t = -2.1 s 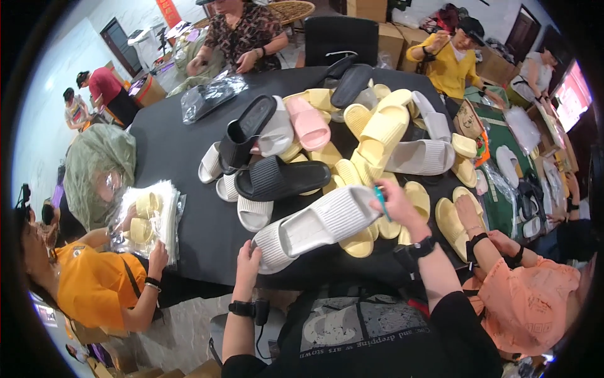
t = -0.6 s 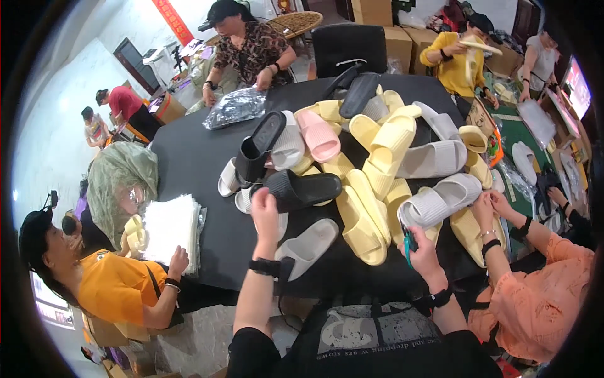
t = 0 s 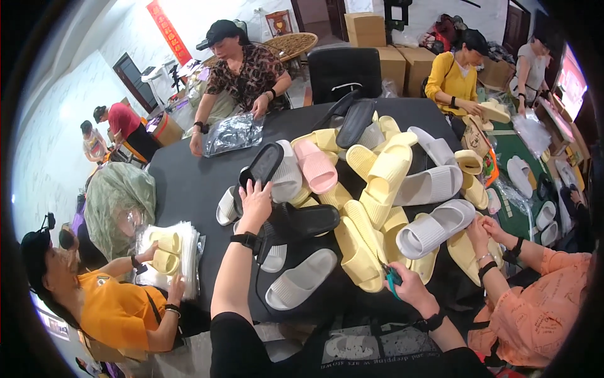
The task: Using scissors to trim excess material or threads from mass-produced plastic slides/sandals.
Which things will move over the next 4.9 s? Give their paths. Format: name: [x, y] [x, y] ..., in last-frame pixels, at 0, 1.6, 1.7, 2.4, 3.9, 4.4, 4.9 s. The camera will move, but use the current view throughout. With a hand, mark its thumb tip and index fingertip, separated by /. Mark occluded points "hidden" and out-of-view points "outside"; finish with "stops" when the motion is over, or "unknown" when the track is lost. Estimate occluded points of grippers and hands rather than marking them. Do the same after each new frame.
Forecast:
teal-handled scissors: [391, 275] [386, 277] [386, 277] [390, 272] [371, 288] [370, 278] [385, 268]
black ribbed slide: [260, 170] [324, 231] [325, 231] [317, 227] [308, 258] [318, 260] [324, 262]
black ribbed slide: [297, 221] [312, 265] [313, 265] [337, 268] [335, 283] [315, 296] [324, 295]
left hand: [268, 195]/[268, 185] [316, 257]/[305, 238] [319, 258]/[307, 238] [319, 262]/[311, 245] [321, 284]/[314, 274] [333, 294]/[328, 284] [341, 293]/[339, 284]
right hand: [385, 283]/[391, 266] [377, 282]/[382, 265] [377, 283]/[382, 265] [378, 276]/[388, 255] [369, 293]/[373, 278] [368, 284]/[372, 266] [375, 273]/[382, 259]

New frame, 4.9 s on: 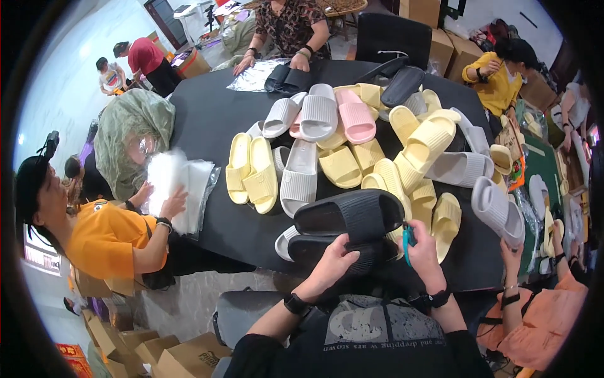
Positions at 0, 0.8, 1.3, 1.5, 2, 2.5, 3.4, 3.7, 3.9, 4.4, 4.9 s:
teal-handled scissors: [407, 236] [419, 235] [402, 252] [400, 248] [405, 245] [419, 229] hidden hidden hidden hidden hidden
black ribbed slide: [348, 215] [364, 217] [336, 196] [337, 196] hidden hidden hidden hidden hidden hidden [347, 192]
black ribbed slide: [340, 251] [343, 245] [347, 239] [353, 233] [357, 229] [360, 224] hidden hidden hidden hidden hidden
stack of clear plastic bags: [167, 181] [167, 181] [167, 181] [167, 181] [167, 181] [167, 181] [467, 209] [477, 234] [512, 267] [535, 287] [549, 293]
left hand: [359, 253]/[358, 242] [357, 253]/[357, 237] [344, 235]/[340, 217] [346, 235]/[342, 217] [338, 239]/[338, 224] [333, 220]/[325, 200] [383, 200]/[415, 210] [400, 221]/[425, 235] [417, 273]/[439, 256] [386, 275]/[412, 299] [431, 272]/[450, 277]
right hand: [397, 239]/[406, 226] [408, 232]/[419, 219] [394, 257]/[387, 245] [393, 250]/[380, 246] [399, 236]/[387, 241] [410, 231]/[419, 220] [452, 223]/[458, 218] [460, 228]/[465, 224] [465, 233]/[470, 228] [484, 258]/[487, 254] [507, 271]/[509, 267]

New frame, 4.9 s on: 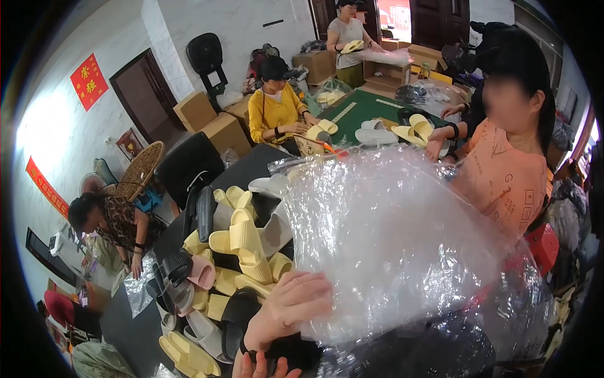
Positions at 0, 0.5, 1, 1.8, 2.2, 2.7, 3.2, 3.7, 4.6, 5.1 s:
teal-handled scissors: hidden [319, 286] [319, 286] [305, 295] [301, 298] [280, 315] [268, 314] [283, 301] [284, 297] [287, 295]
black ribbed slide: hidden hidden hidden [265, 338] [265, 335] [267, 336] [266, 332] [266, 336] [268, 330] [275, 321]
stack of clear plastic bags: [392, 241] [400, 182] [354, 156] [354, 156] [354, 156] [354, 156] [354, 156] hidden hidden hidden
left hand: [303, 325]/[317, 315] [344, 232]/[361, 223] [330, 222]/[338, 199] [246, 356]/[242, 353] [245, 345]/[240, 343] [256, 353]/[246, 343] [245, 339]/[241, 330] [239, 365]/[237, 357] [255, 350]/[239, 345] [249, 311]/[254, 309]
right hand: [395, 227]/[395, 220] [425, 185]/[424, 179] [392, 178]/[385, 177] [326, 291]/[315, 280] [321, 295]/[313, 283] [298, 313]/[291, 300] [282, 315]/[278, 296] [290, 294]/[287, 281] [290, 289]/[289, 277] [291, 288]/[291, 276]

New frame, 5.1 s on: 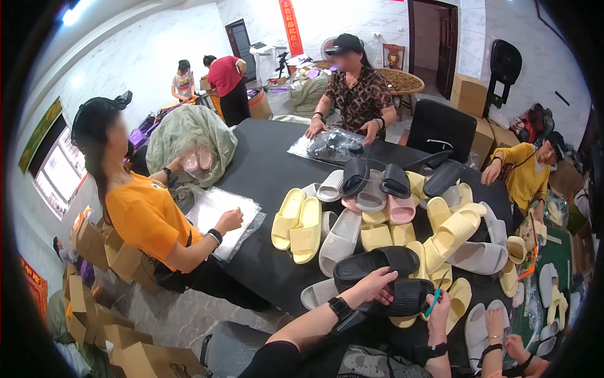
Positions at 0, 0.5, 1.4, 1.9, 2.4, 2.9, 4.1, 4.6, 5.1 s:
teal-handled scissors: [434, 300] [433, 299] [404, 314] [410, 307] [411, 301] [445, 292] [436, 280] [422, 291] [430, 323]
black ribbed slide: [377, 266] [371, 264] [374, 261] [382, 265] [388, 266] [397, 266] [392, 281] [409, 287] [462, 269]
black ribbed slide: [393, 297] [387, 298] [388, 287] [381, 298] [373, 307] [384, 304] [361, 289] [364, 292] [405, 277]
left hand: [397, 273]/[394, 272] [392, 284]/[388, 277] [363, 285]/[357, 272] [371, 300]/[370, 283] [379, 306]/[379, 292] [384, 306]/[392, 292] [319, 287]/[315, 278] [310, 287]/[315, 280] [343, 276]/[350, 266]
right hand: [429, 296]/[436, 288] [426, 295]/[434, 286] [397, 318]/[405, 305] [406, 310]/[416, 295] [404, 304]/[413, 291] [435, 291]/[446, 280] [430, 282]/[434, 270] [413, 293]/[420, 281] [426, 320]/[432, 312]

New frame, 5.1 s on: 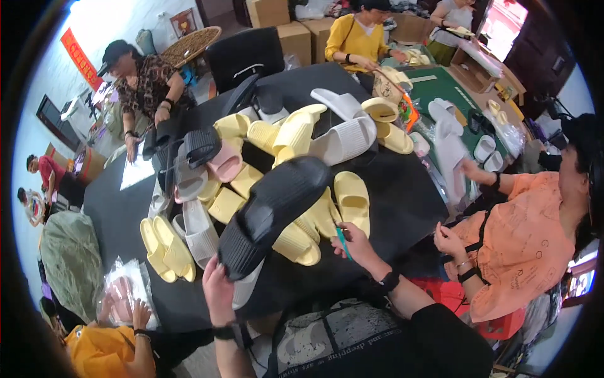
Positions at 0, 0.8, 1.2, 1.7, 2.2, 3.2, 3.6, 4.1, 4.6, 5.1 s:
teal-handled scissors: [341, 238] [344, 242] [335, 241] [322, 243] [335, 240] [309, 266] [302, 265] [304, 258] [334, 230] [345, 226]
black ribbed slide: [281, 200] hidden hidden [404, 198] stops
black ribbed slide: [251, 238] hidden hidden [422, 179] stops
pale yellow ribbed slide: [157, 249] [157, 249] [157, 249] [160, 242] [207, 252] [259, 263] stops
pale yellow ribbed slide: [176, 249] [176, 249] [176, 249] [176, 248] [193, 214] [296, 218] stops
left hand: [220, 267]/[220, 253] [216, 252]/[214, 247] [171, 267]/[162, 265] [174, 253]/[170, 254] [190, 237]/[192, 235] [268, 248]/[268, 246] [268, 249]/[269, 248] [265, 249]/[268, 249] [271, 258]/[267, 254] [315, 279]/[319, 275]
right hand: [333, 240]/[336, 226] [334, 244]/[337, 232] [325, 244]/[328, 231] [316, 247]/[320, 235] [328, 242]/[330, 227] [304, 275]/[299, 261] [294, 273]/[295, 262] [295, 263]/[296, 259] [327, 236]/[324, 225] [335, 229]/[337, 216]

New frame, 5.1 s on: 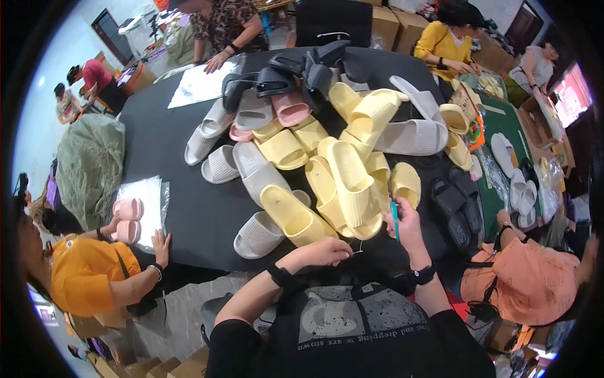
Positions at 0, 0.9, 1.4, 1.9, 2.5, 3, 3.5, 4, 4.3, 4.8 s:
teal-handled scissors: [394, 214] [389, 217] [393, 217] [393, 220] [397, 220] [428, 218] [395, 202] [359, 200] [353, 191] [339, 231]
pale yellow ribbed slide: [297, 218] [297, 218] [297, 218] [297, 218] [306, 225] [348, 225] [279, 222] [289, 234] [296, 245] [293, 212]
pale yellow ribbed slide: [353, 184] [353, 184] [353, 184] [353, 184] [353, 184] [396, 173] [344, 175] [306, 195] [294, 197] [244, 200]
left hand: [346, 255]/[349, 252] [257, 296]/[259, 300] [244, 276]/[242, 274] [311, 239]/[304, 220] [321, 236]/[317, 226] [335, 211]/[343, 204] [289, 223]/[282, 211] [297, 235]/[293, 211] [296, 224]/[298, 213] [266, 214]/[265, 198]
right hand: [385, 213]/[389, 202] [381, 211]/[383, 205] [386, 213]/[388, 206] [386, 219]/[391, 206] [390, 219]/[396, 206] [418, 213]/[425, 199] [385, 204]/[395, 182] [351, 205]/[353, 184] [344, 197]/[348, 174] [338, 241]/[340, 216]

